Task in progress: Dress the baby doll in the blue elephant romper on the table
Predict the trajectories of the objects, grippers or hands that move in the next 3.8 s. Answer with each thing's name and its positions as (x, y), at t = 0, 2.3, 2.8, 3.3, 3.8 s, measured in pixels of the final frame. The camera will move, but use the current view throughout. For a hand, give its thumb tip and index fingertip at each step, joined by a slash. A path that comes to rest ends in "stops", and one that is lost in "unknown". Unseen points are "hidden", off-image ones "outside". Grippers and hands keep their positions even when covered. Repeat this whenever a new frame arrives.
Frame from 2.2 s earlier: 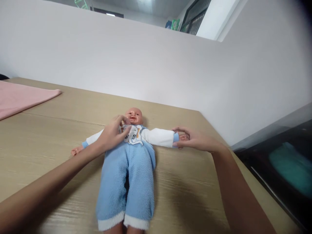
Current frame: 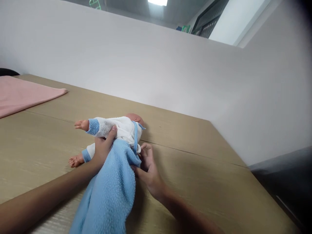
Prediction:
baby doll: (122, 150) (124, 154) (124, 153) (123, 147) (115, 143)
blue elephant romper: (111, 184) (111, 193) (112, 192) (114, 184) (104, 177)
right hand: (129, 168)/(137, 152) (143, 149)/(135, 151) (139, 153)/(138, 153) (134, 154)/(132, 155) (125, 164)/(124, 160)

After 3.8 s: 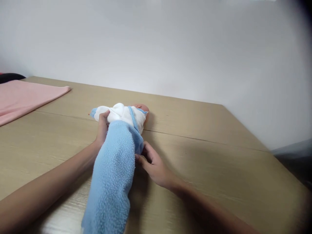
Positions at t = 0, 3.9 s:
baby doll: (122, 135) (136, 148)
blue elephant romper: (115, 168) (126, 175)
left hand: (113, 110)/(117, 111) (137, 106)/(135, 114)
right hand: (133, 155)/(133, 151) (195, 171)/(175, 166)

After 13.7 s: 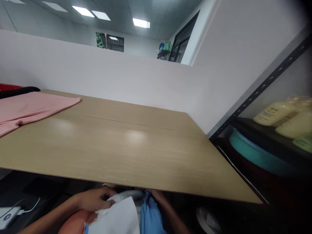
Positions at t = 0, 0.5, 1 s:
baby doll: (117, 218) (113, 223) (111, 225)
left hand: (115, 207)/(116, 211) (107, 206)/(113, 206) (106, 198)/(108, 199)

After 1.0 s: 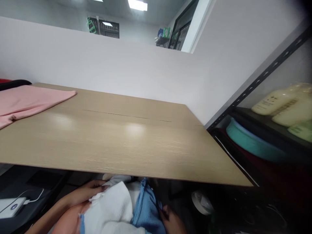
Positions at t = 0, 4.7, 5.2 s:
baby doll: (113, 209) (136, 136) (136, 127)
left hand: (107, 186)/(110, 187) (133, 102)/(140, 108) (133, 100)/(140, 103)

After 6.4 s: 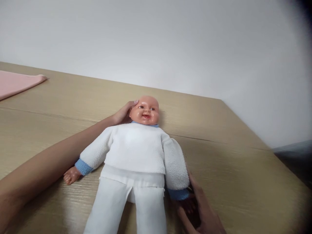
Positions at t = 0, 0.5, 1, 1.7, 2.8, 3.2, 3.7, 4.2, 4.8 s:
right hand: (178, 199)/(184, 167) (177, 205)/(187, 173) (177, 205)/(185, 174) stops

